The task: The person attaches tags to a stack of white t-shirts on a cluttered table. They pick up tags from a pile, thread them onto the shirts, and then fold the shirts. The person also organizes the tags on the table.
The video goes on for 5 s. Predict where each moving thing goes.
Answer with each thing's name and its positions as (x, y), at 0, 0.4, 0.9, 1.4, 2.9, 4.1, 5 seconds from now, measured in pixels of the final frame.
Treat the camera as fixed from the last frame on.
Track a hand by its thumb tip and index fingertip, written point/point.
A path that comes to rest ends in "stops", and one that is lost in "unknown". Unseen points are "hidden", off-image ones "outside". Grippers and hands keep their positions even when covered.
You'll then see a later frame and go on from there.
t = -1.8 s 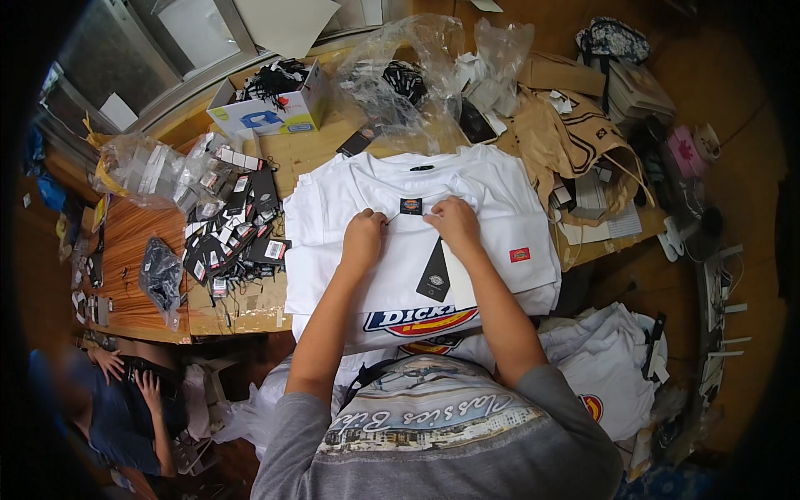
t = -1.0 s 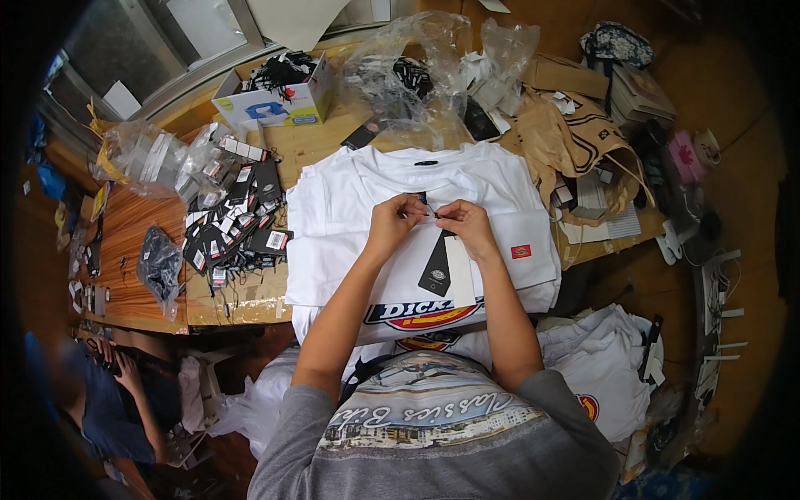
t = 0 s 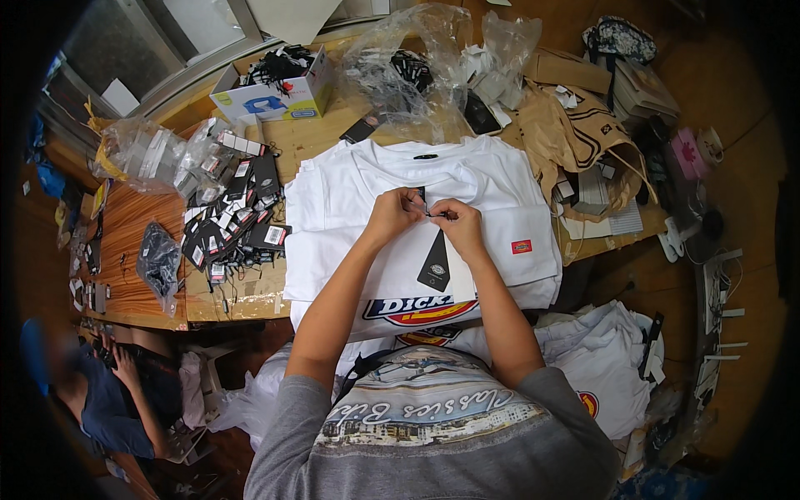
black and white hang tag: (441, 264) (442, 263) (442, 263) (443, 264) (451, 287) stops
black and white hang tag: hidden hidden hidden hidden hidden (244, 204) (363, 257)
left hand: (414, 216)/(417, 206) (418, 217)/(420, 207) (423, 218)/(421, 200) (430, 219)/(426, 203) (276, 259)/(278, 258) (261, 215)/(245, 185) (350, 236)/(362, 209)
right hand: (433, 220)/(434, 212) (435, 221)/(434, 209) (435, 222)/(435, 207) (438, 223)/(440, 207) (558, 253)/(552, 247) (445, 229)/(435, 229) (458, 216)/(445, 213)

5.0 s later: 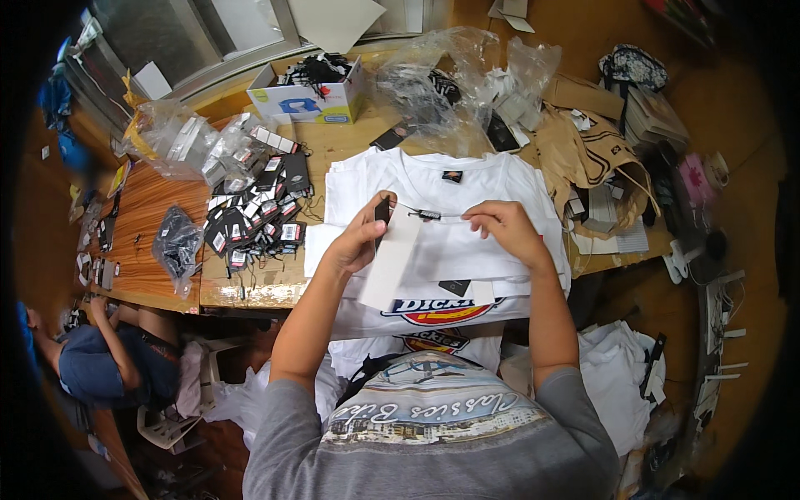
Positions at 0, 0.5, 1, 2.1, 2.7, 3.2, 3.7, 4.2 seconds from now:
black and white hang tag: (390, 250) (442, 276) (444, 259) stops
left hand: (383, 226)/(393, 205) (464, 248)/(452, 226) (446, 183)/(446, 176) (441, 183)/(435, 180) (448, 184)/(449, 178) stops
right hand: (479, 220)/(467, 217) (514, 185)/(504, 180) (480, 181)/(481, 182) (462, 180)/(465, 178) (469, 181)/(472, 180) (469, 182)/(471, 182) (459, 184)/(462, 183) (452, 189)/(454, 184)

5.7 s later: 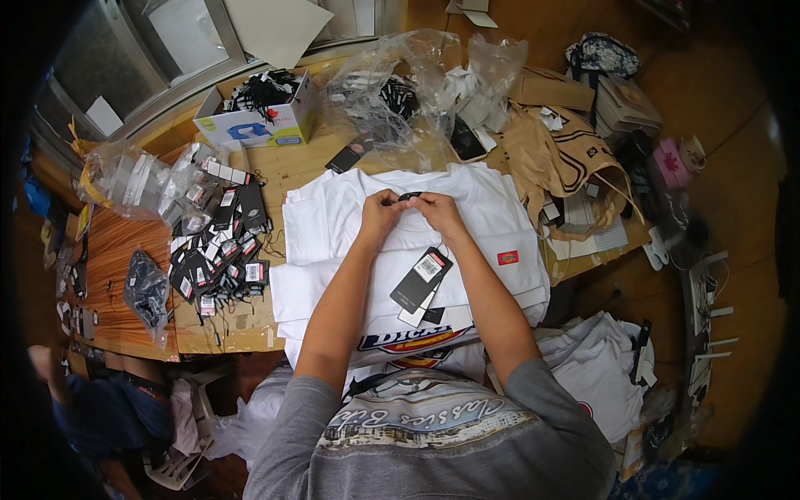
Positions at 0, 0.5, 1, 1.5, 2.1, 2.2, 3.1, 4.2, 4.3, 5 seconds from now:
white sleeveless t-shirt: (412, 230) (412, 230) (412, 230) (412, 230) (412, 230) (412, 230) (413, 235) (406, 273) stops
left hand: (409, 202)/(401, 207) (381, 209)/(381, 211) (379, 229)/(378, 230) (414, 224)/(413, 221) (416, 223)/(411, 221) (417, 223)/(409, 217) (348, 196)/(341, 190) (374, 299)/(379, 272) (377, 301)/(382, 277) (234, 231)/(235, 227)
right hand: (413, 199)/(414, 206) (447, 220)/(450, 215) (422, 227)/(426, 221) (433, 228)/(431, 222) (428, 231)/(425, 225) (427, 231)/(425, 226) (487, 182)/(480, 175) (552, 249)/(545, 247) (544, 243)/(537, 240) (462, 255)/(456, 256)

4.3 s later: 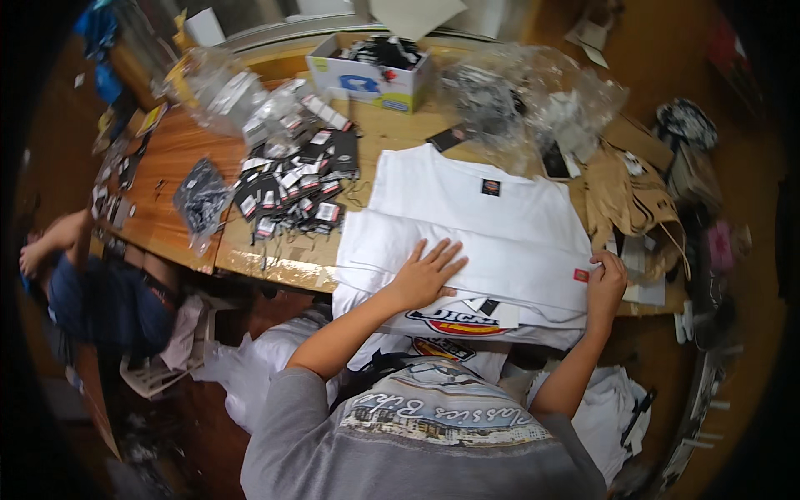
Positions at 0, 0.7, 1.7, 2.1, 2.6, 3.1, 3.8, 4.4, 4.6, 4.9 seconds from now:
black and white hang tag: hidden (316, 169) (426, 204) (458, 270) (459, 269) (468, 264) (571, 237) (567, 238) (558, 239) (545, 240)
left hand: (439, 277)/(452, 255) (318, 169)/(321, 166) (434, 133)/(431, 133) (503, 193)/(504, 199) (513, 226)/(509, 221) (485, 240)/(486, 230) (482, 194)/(486, 187) stops
right hand: (601, 271)/(596, 266) (533, 257)/(528, 256) (453, 172)/(451, 147) (515, 216)/(508, 208) (523, 215)/(517, 211) (605, 203)/(605, 196) (507, 224)/(508, 223) (513, 201)/(514, 201) (506, 194)/(507, 192) (491, 188)/(491, 189)

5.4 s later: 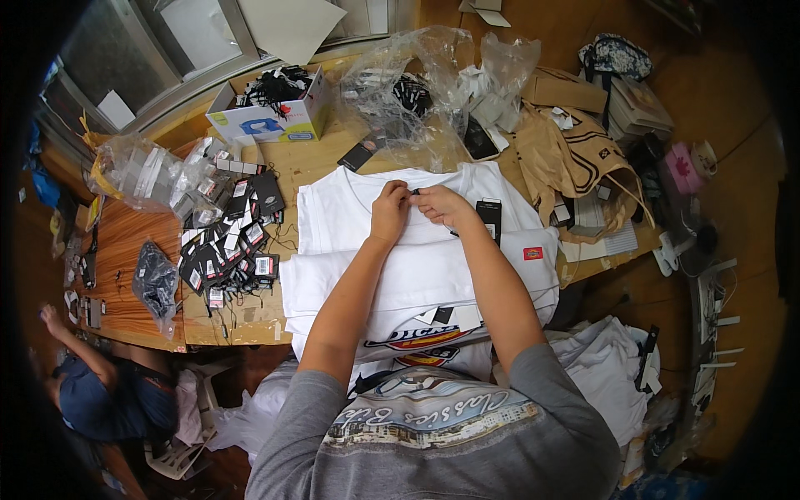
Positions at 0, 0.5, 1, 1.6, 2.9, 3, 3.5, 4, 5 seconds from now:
black and white hang tag: (489, 222) (487, 224) (485, 220) (469, 214) (474, 212) (474, 212) (475, 212) (472, 213) (470, 218)
left hand: (406, 198)/(406, 193) (401, 201)/(399, 200) (390, 200)/(389, 197) (414, 210)/(415, 213) (419, 210)/(414, 209) (421, 211)/(417, 210) (421, 213)/(418, 213) (421, 223)/(418, 207) (304, 198)/(308, 187)
right hand: (411, 198)/(414, 202) (410, 195)/(413, 200) (414, 196)/(421, 205) (453, 229)/(453, 223) (431, 223)/(431, 213) (430, 223)/(430, 213) (429, 223)/(430, 214) (429, 232)/(429, 221) (514, 183)/(507, 173)

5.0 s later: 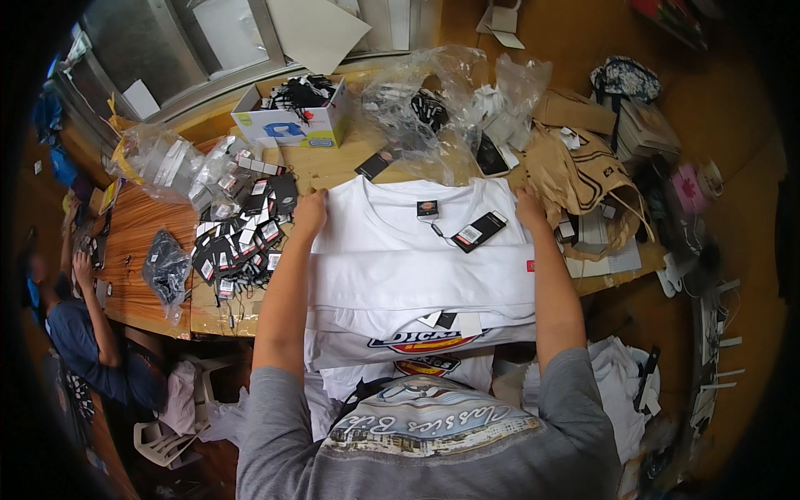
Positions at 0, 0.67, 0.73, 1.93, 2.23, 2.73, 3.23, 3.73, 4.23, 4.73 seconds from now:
white sleeveless t-shirt: (419, 234) (424, 277) (425, 277) (423, 270) stops
black and white hang tag: hidden hidden hidden (270, 211) (277, 211) (305, 219) (429, 229) (516, 208) (518, 230) (513, 232)
left hand: (320, 201)/(325, 191) (286, 277)/(292, 273) (290, 293)/(299, 290) (268, 225)/(270, 214) (260, 201)/(263, 187) (305, 201)/(310, 181) (421, 230)/(427, 225) (439, 200)/(439, 195) (422, 217)/(419, 213) (418, 215)/(417, 212)
right hand: (523, 199)/(516, 190) (560, 266)/(562, 263) (559, 284)/(559, 281) (427, 254)/(415, 250) (325, 221)/(324, 206) (357, 205)/(358, 204) (492, 263)/(475, 249) (648, 130)/(634, 119) (456, 202)/(455, 200) (436, 211)/(436, 209)

